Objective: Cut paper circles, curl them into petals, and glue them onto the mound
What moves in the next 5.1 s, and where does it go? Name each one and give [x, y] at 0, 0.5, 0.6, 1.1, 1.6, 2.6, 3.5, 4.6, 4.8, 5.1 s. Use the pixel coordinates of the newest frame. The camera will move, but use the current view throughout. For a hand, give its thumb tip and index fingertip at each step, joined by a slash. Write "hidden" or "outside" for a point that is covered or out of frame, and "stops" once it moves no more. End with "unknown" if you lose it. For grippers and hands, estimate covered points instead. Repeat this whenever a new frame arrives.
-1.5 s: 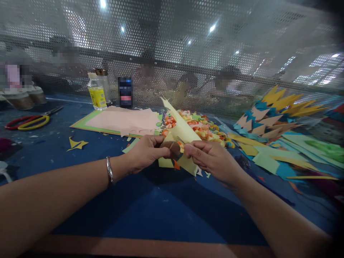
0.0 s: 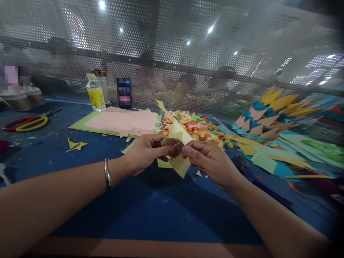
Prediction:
pale yellow paper sheet: [177, 133] [178, 134] [178, 134] [177, 134] [177, 134] [175, 137] [177, 134] [177, 167] stops
large brown cardboard circle: [172, 147] [172, 149] [172, 149] [173, 148] [173, 149] [172, 151] [174, 151] [193, 188] [188, 159] [172, 145]
small thread snips: [185, 145] [184, 146] [184, 146] [184, 148] [185, 148] [185, 143] [190, 146] [178, 152] [181, 147] [188, 139]
left hand: [178, 150]/[179, 148] [179, 153]/[181, 151] [178, 153]/[181, 151] [177, 153]/[178, 147] [177, 152]/[175, 151] [177, 154]/[179, 152] [180, 164]/[182, 156] [200, 190]/[198, 194] [191, 161]/[186, 169] [177, 146]/[175, 148]
right hand: [183, 148]/[185, 159] [182, 149]/[187, 162] [183, 150]/[188, 162] [183, 150]/[189, 163] [183, 151]/[190, 164] [182, 149]/[188, 160] [181, 154]/[182, 153] [173, 158]/[168, 154] [174, 155]/[171, 154] [189, 138]/[183, 146]

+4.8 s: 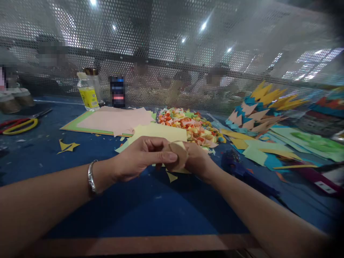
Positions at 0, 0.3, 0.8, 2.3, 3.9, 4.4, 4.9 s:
large brown cardboard circle: [176, 156] [163, 143] [164, 146] [162, 149] [161, 167] stops
small thread snips: [173, 144] [179, 136] [174, 142] [172, 146] [177, 139] stops
left hand: [179, 157]/[176, 165] [167, 143]/[167, 145] [168, 147]/[167, 151] [166, 152]/[159, 158] unknown
right hand: [166, 152]/[164, 152] [179, 135]/[175, 143] [174, 144]/[175, 156] [171, 150]/[177, 161] [174, 143]/[181, 153] stops

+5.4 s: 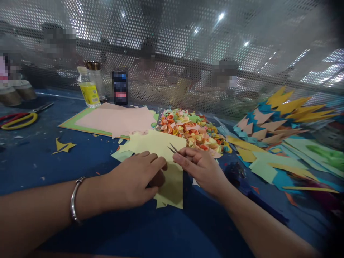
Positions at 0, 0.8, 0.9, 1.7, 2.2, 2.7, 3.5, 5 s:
pale yellow paper sheet: [160, 154] [160, 154] [160, 154] [163, 166] [174, 150] [181, 135] [175, 129] [152, 109]
large brown cardboard circle: [157, 179] [144, 187] [144, 187] [141, 194] stops
small thread snips: [177, 151] [178, 151] [180, 150] [189, 147] [209, 143] [229, 142] [223, 138] [160, 163]
left hand: [154, 188]/[161, 176] [153, 207]/[146, 182] [153, 207]/[146, 181] [154, 159]/[147, 164] [145, 139]/[143, 125] [148, 136]/[143, 130] [151, 133]/[154, 136] [141, 120]/[143, 123]
right hand: [173, 157]/[177, 165] [173, 156]/[181, 164] [174, 154]/[184, 162] [181, 155]/[187, 155] [197, 146]/[202, 147] [208, 143]/[217, 143] [205, 140]/[211, 140] [156, 168]/[154, 164]

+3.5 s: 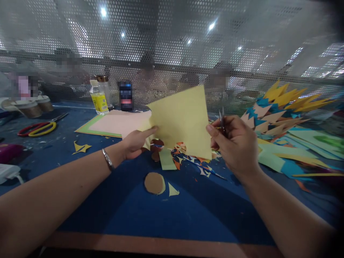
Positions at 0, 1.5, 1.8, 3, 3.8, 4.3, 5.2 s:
pale yellow paper sheet: [180, 120] [158, 107] [198, 99] [189, 122] stops
small thread snips: [223, 125] [169, 154] [171, 159] [174, 157] [200, 129] [204, 127] [215, 129]
pink paper sheet: [125, 123] [125, 123] [125, 123] [129, 120] [167, 104] [182, 114] [184, 114]
small brown cardboard circle: [156, 156] [156, 156] [156, 156] [156, 156] [184, 135] [188, 133] [194, 138]
left hand: [159, 128]/[161, 131] [149, 118]/[151, 121] [174, 112]/[176, 119] [149, 130]/[152, 126] [157, 124]/[173, 115] [169, 136]/[185, 123] [156, 119]/[159, 129]
right hand: [207, 128]/[213, 128] [166, 158]/[163, 155] [167, 163]/[164, 159] [171, 162]/[169, 162] [189, 132]/[188, 136] [193, 130]/[191, 136] [201, 133]/[198, 134]

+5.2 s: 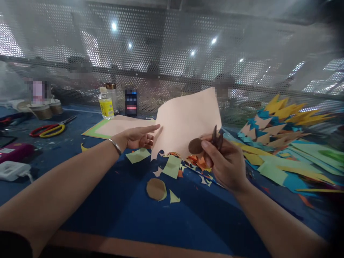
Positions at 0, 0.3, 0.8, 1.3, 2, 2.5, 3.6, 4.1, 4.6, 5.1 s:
small thread snips: [216, 139] [217, 136] [213, 134] [207, 137] [185, 150] [183, 150] [189, 145] [183, 154] [182, 158] [182, 158]
pink paper sheet: [187, 123] [184, 124] [182, 128] [145, 130] [156, 137] [157, 138] [158, 136] [158, 137] [157, 138] [154, 140]
small brown cardboard circle: [196, 146] [198, 140] [198, 141] [190, 141] [171, 154] [170, 155] [171, 150] [170, 152] [169, 157] [168, 156]
left hand: [161, 127]/[163, 136] [165, 135]/[168, 140] [161, 127]/[163, 133] [166, 139]/[167, 148] [177, 149]/[177, 155] [175, 151]/[178, 156] [176, 151]/[163, 159] [180, 153]/[175, 159] [175, 153]/[178, 157] [174, 150]/[176, 156]
right hand: [203, 142]/[199, 143] [205, 137]/[202, 139] [203, 137]/[203, 143] [198, 139]/[196, 144] [177, 152]/[177, 156] [177, 153]/[176, 157] [181, 148]/[184, 158] [177, 157]/[176, 149] [174, 161]/[172, 149] [173, 162]/[172, 150]

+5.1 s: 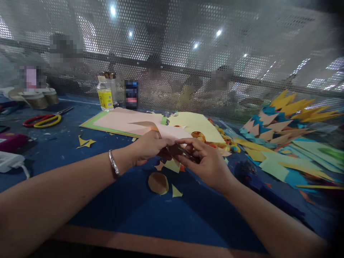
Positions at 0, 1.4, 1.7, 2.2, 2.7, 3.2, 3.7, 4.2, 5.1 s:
small thread snips: [186, 152] [192, 141] [194, 142] [200, 141] [201, 139] [195, 136] [189, 140] [188, 139] [189, 143]
pink paper sheet: [161, 130] [160, 129] [160, 130] [163, 132] [162, 130] [157, 127] [158, 126] [159, 127] [171, 122]
small brown cardboard circle: [173, 149] [174, 143] [177, 148] [181, 147] [180, 147] [176, 140] [176, 138] [180, 143] [178, 141]
left hand: [178, 143]/[181, 150] [179, 143]/[170, 150] [183, 147]/[177, 153] [189, 148]/[187, 143] [188, 148]/[184, 148] [182, 141]/[180, 143] [185, 139]/[182, 143] [186, 144]/[182, 148] [186, 142]/[175, 126]
right hand: [177, 156]/[175, 143] [184, 146]/[183, 144] [183, 147]/[184, 147] [189, 145]/[188, 145] [190, 143]/[190, 149] [193, 139]/[188, 148] [188, 140]/[186, 153] [189, 141]/[190, 156] [190, 141]/[191, 157]

